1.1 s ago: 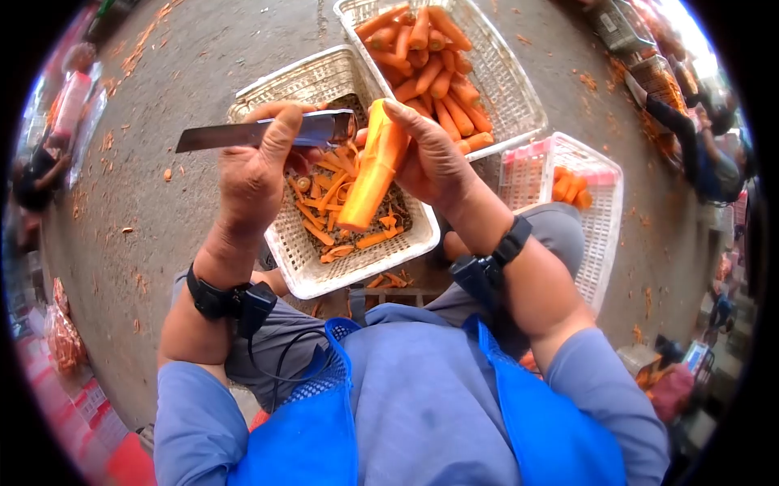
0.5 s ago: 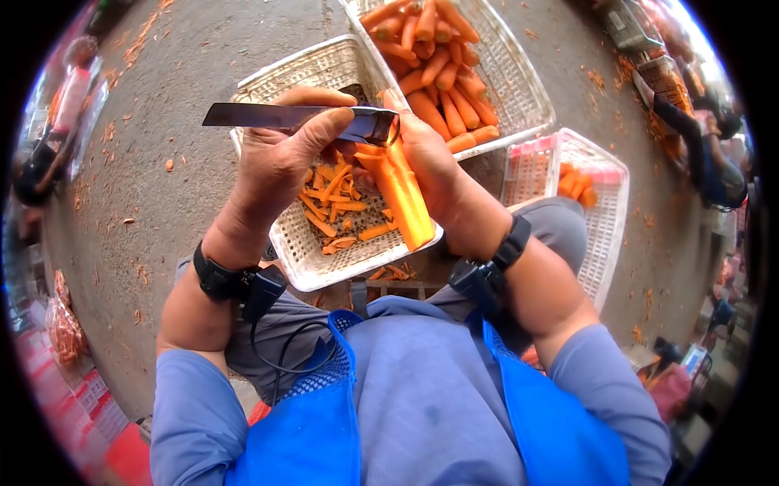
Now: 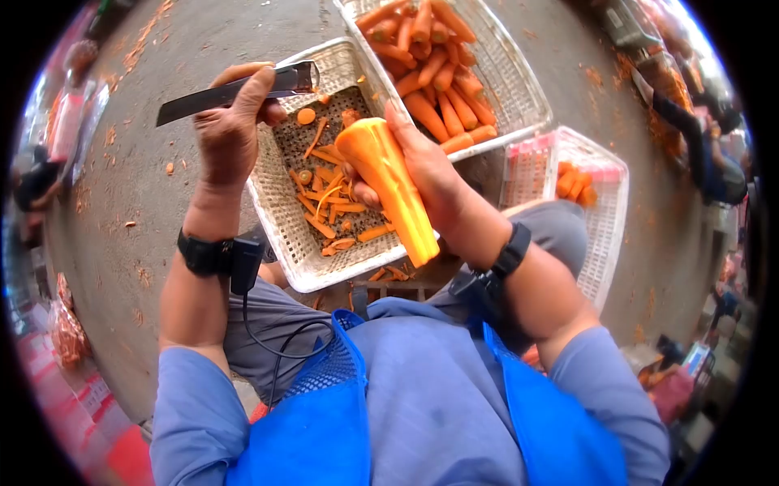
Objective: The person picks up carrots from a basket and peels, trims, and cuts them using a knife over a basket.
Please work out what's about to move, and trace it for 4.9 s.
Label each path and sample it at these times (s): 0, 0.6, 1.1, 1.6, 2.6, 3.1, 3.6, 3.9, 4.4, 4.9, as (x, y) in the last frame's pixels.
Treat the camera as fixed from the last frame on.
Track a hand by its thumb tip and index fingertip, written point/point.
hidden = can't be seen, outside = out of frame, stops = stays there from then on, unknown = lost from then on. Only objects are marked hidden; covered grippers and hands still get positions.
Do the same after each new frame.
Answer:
steel peeling knife: (237, 92) (237, 98) (292, 144) (300, 119) (287, 134) (244, 93) (271, 94) (227, 74) (359, 135) (589, 170)
large peeled carrot: (389, 186) (393, 175) (411, 158) (396, 182) (389, 120) (383, 140) (384, 143) (381, 143) (383, 124) (655, 233)
left hand: (269, 79)/(279, 73) (273, 84)/(280, 84) (333, 149)/(339, 141) (339, 109)/(349, 99) (305, 116)/(310, 142) (251, 62)/(285, 67) (312, 78)/(321, 77) (275, 59)/(279, 68) (345, 167)/(348, 162) (575, 194)/(583, 190)
right hand: (390, 106)/(343, 140) (398, 97)/(354, 133) (428, 75)/(385, 103) (393, 89)/(355, 112) (404, 82)/(358, 119) (385, 145)/(356, 151) (372, 153)/(361, 159) (373, 165)/(355, 158) (356, 154)/(358, 146) (638, 259)/(624, 241)

